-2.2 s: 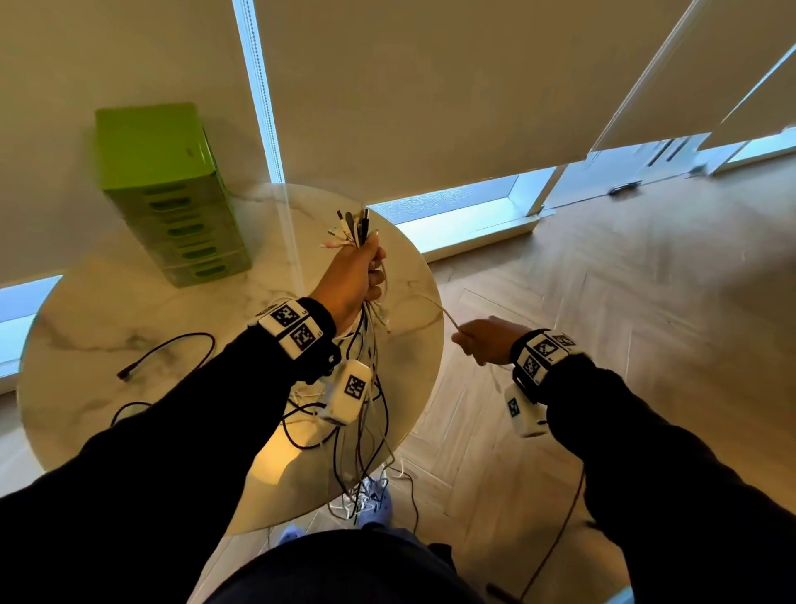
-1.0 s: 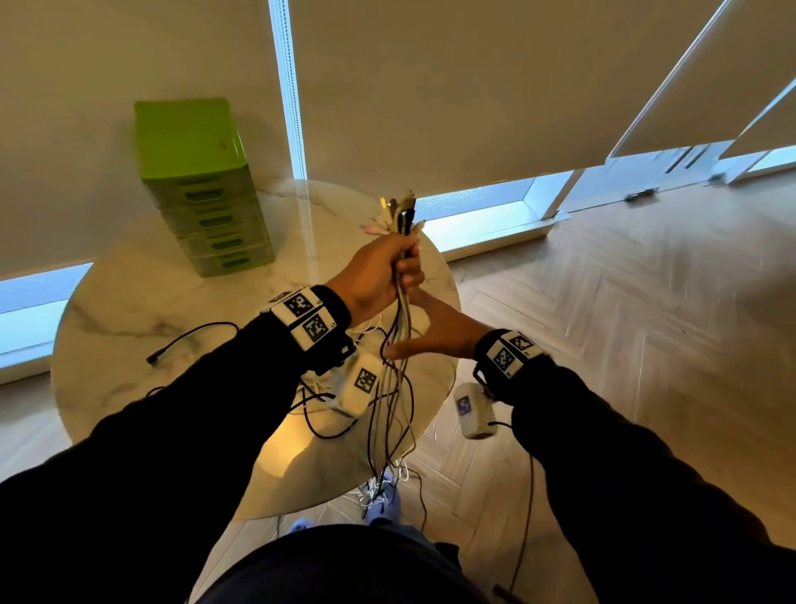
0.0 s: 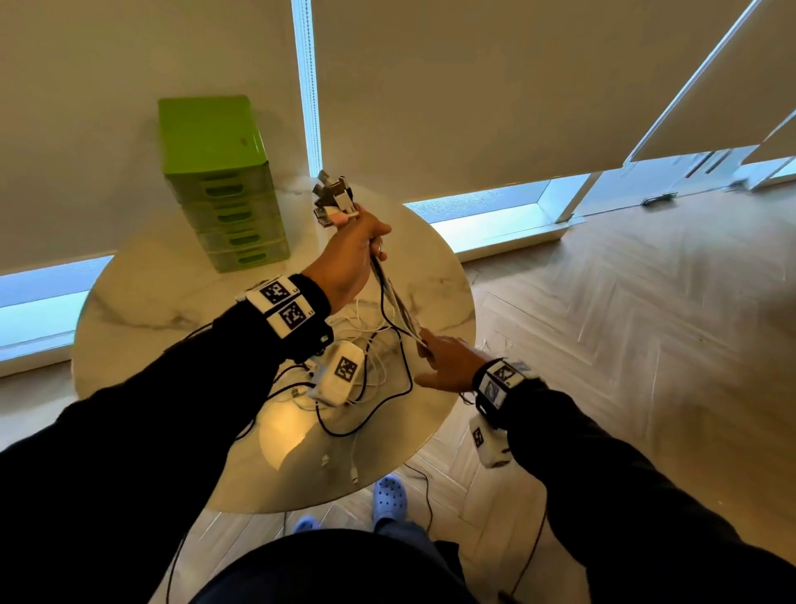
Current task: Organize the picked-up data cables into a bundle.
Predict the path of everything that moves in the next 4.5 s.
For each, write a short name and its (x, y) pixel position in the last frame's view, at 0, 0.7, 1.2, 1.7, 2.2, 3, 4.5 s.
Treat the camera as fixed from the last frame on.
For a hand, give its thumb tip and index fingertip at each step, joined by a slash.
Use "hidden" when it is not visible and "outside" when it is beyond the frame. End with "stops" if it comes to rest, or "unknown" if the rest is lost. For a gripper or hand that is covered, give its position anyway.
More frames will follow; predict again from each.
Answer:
bundle of data cables: (388, 286) (297, 305) (276, 336) (282, 347) (277, 353) (283, 347) (260, 340)
white data cable: (367, 330) (367, 330) (326, 298) (338, 286) (334, 287) (314, 296) (270, 245)
left hand: (384, 220)/(372, 227) (270, 236)/(271, 236) (236, 276)/(230, 280) (260, 291)/(247, 296) (260, 298)/(247, 303) (276, 283)/(266, 286) (235, 243)/(260, 278)
right hand: (414, 377)/(422, 352) (343, 391)/(336, 370) (340, 283)/(342, 280) (293, 346)/(304, 341) (290, 343)/(307, 338) (331, 252)/(333, 260) (294, 261)/(303, 279)

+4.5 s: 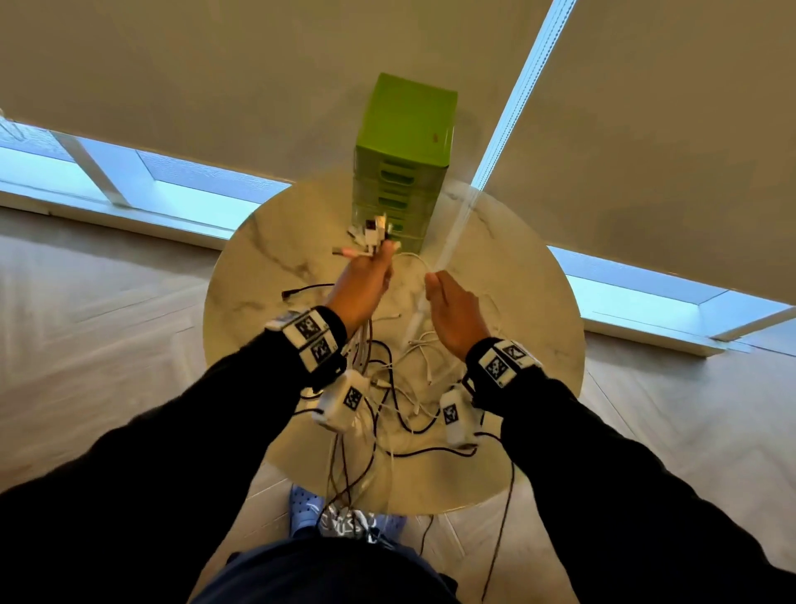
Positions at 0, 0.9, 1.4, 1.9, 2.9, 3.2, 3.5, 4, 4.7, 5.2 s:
bundle of data cables: (364, 336) (351, 293) (380, 312) (330, 249) (464, 333) (514, 367) (526, 402) (492, 373) (468, 362) (496, 361)
white data cable: (423, 264) (417, 272) (418, 256) (401, 257) (554, 288) (592, 381) (579, 402) (578, 411) (578, 484) hidden
left hand: (387, 238)/(392, 280) (355, 181)/(357, 209) (408, 230)/(409, 253) (315, 128)/(324, 153) (503, 255)/(519, 269) (572, 307)/(582, 325) (602, 342)/(601, 369) (548, 294)/(547, 317) (516, 276)/(507, 305) (559, 297)/(540, 327)
right hand: (429, 275)/(427, 295) (460, 288)/(460, 308) (395, 271)/(390, 271) (448, 311)/(453, 329) (540, 316)/(537, 326) (585, 433)/(582, 421) (540, 407)/(567, 361) (557, 464)/(588, 414) (560, 436)/(560, 437) (446, 385)/(451, 395)

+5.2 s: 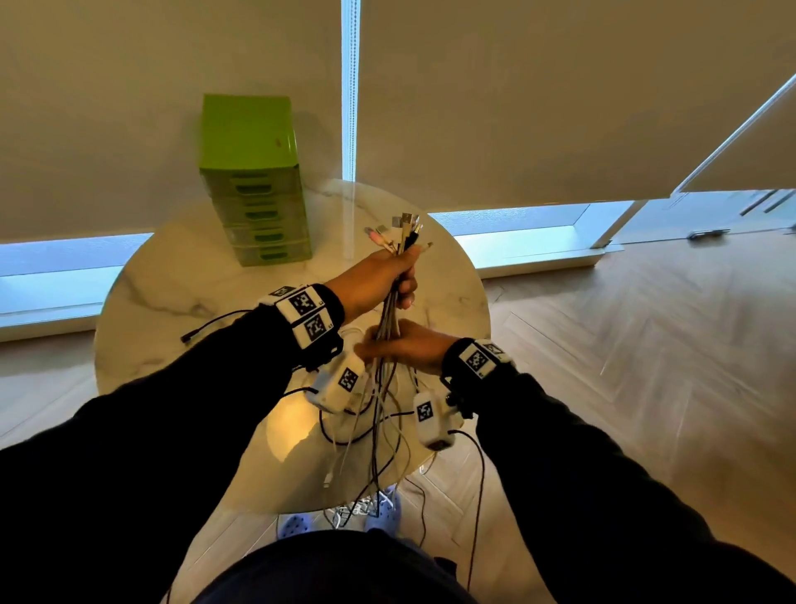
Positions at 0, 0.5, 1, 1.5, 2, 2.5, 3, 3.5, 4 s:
bundle of data cables: (388, 318) (415, 278) (453, 294) (515, 298) (581, 307) (566, 286) (463, 317) (340, 328) (312, 346)
white data cable: (368, 351) (368, 351) (368, 351) (368, 351) (368, 351) (368, 351) (368, 351) (368, 351) (350, 336)
left hand: (417, 244)/(410, 274) (372, 187)/(374, 214) (459, 247)/(452, 246) (509, 315)/(503, 269) (559, 347)/(542, 350) (578, 248)/(579, 269) (466, 239)/(450, 256) (328, 231)/(314, 251) (292, 254)/(280, 275)
right hand: (355, 356)/(363, 363) (471, 352)/(489, 358) (446, 359)/(487, 289) (502, 275)/(500, 298) (581, 274)/(588, 298) (548, 281)/(562, 305) (482, 376)/(498, 376) (422, 426)/(402, 392) (353, 369)/(356, 371)

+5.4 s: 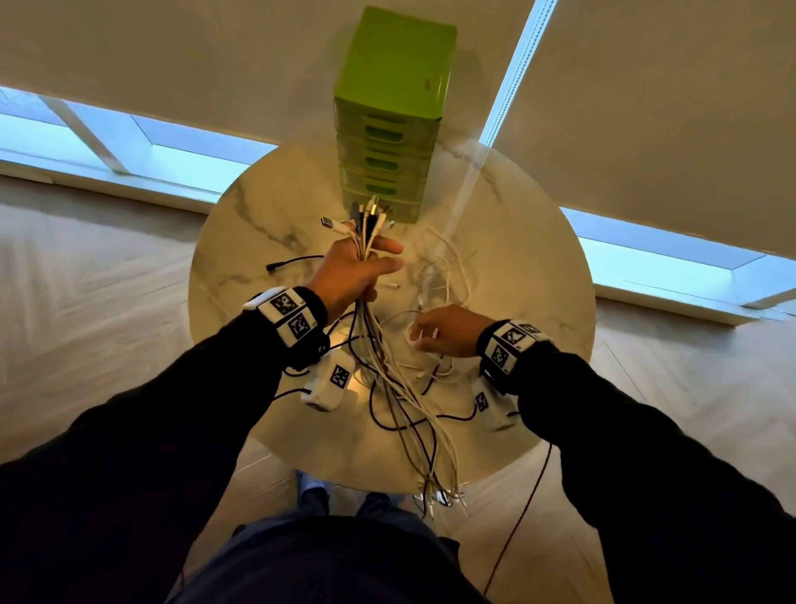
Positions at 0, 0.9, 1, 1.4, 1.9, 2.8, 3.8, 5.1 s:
bundle of data cables: (373, 336) (348, 339) (355, 343) (360, 326) (375, 335) (346, 306) (315, 269) (314, 287)
white data cable: (413, 334) (383, 261) (384, 254) (378, 268) (380, 289) (408, 288) (387, 248) (371, 160)
black data cable: (404, 423) (409, 336) (407, 335) (386, 277) (387, 303) (389, 372) stops
left hand: (399, 262)/(397, 253) (370, 258)/(368, 251) (383, 254)/(377, 252) (371, 236)/(369, 236) (381, 229)/(388, 250) (356, 179)/(354, 206) (301, 138)/(319, 166) (332, 174)/(342, 200)
right hand: (416, 346)/(416, 343) (391, 262)/(391, 272) (389, 259)/(388, 269) (396, 288)/(390, 309) (384, 272)/(379, 287) (431, 263)/(431, 281) (447, 264)/(448, 282) (408, 194)/(404, 219)

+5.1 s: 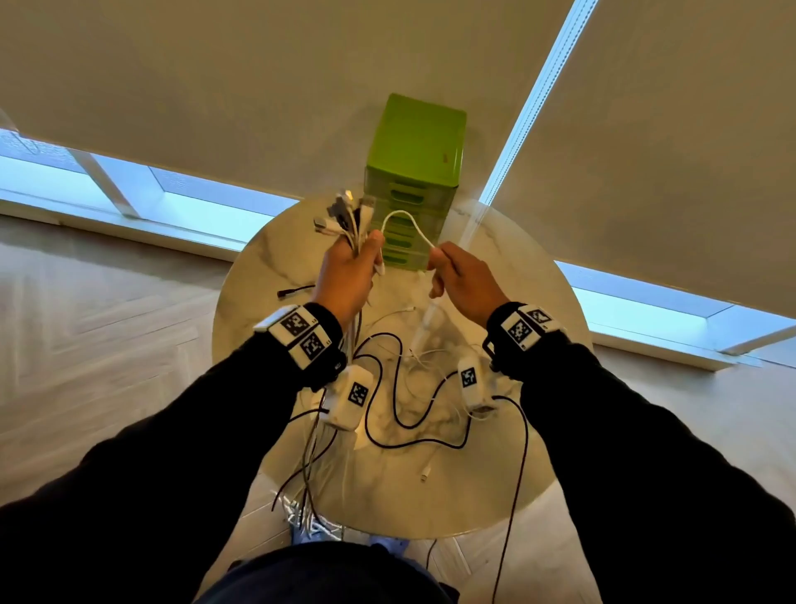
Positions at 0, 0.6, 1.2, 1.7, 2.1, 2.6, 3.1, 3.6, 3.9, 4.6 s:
bundle of data cables: (353, 330) (506, 377) (574, 452) (579, 448) (573, 434) (571, 428) (550, 404) (580, 424) (575, 401) (491, 377)
white data cable: (410, 222) (551, 364) (646, 473) (630, 439) (679, 490) (604, 511) (628, 421) hidden hidden hidden
left hand: (375, 231)/(382, 253) (565, 316)/(571, 324) (669, 400)/(660, 405) (663, 399)/(651, 406) (635, 354)/(633, 381) (628, 339)/(616, 367) (581, 313)/(580, 341) (645, 353)/(645, 381) (616, 314)/(609, 341) (518, 280)/(513, 296)
right hand: (437, 249)/(432, 271) (563, 380)/(557, 355) (621, 509)/(645, 491) (653, 449)/(650, 445) (689, 457)/(674, 465) (577, 401)/(578, 409) (648, 387)/(634, 398) (536, 439)/(551, 384) (554, 458)/(582, 477) (495, 494)/(502, 460)

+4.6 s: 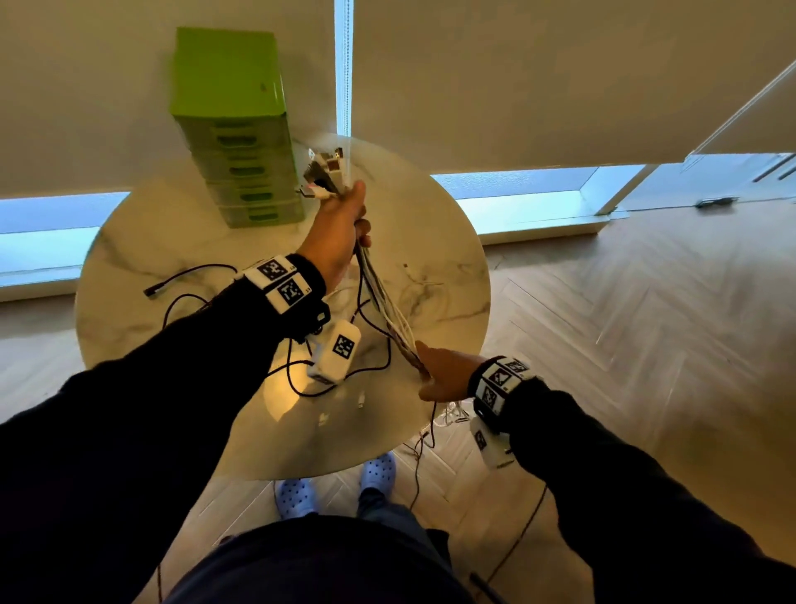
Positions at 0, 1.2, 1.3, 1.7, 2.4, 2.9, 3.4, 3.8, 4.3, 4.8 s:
bundle of data cables: (377, 289) (382, 287) (381, 287) (381, 294) (345, 311) (345, 308) (348, 308) (351, 314) (352, 317) (353, 308)
thin white cable: hidden (393, 293) (387, 265) (390, 235) (383, 251) (376, 245) (354, 236) (361, 227) (363, 253) (341, 234)
left hand: (359, 185)/(358, 201) (374, 210)/(366, 222) (374, 211)/(368, 221) (389, 206)/(384, 224) (323, 239)/(324, 243) (321, 238)/(326, 239) (333, 236)/(335, 242) (340, 232)/(337, 244) (343, 234)/(351, 251) (328, 203)/(337, 228)
right hand: (421, 391)/(420, 362) (401, 295)/(408, 295) (397, 279)/(402, 285) (389, 259)/(384, 257) (423, 268)/(427, 274) (420, 271)/(425, 281) (356, 243)/(352, 231) (364, 226)/(375, 206) (369, 243)/(377, 246) (342, 232)/(339, 237)

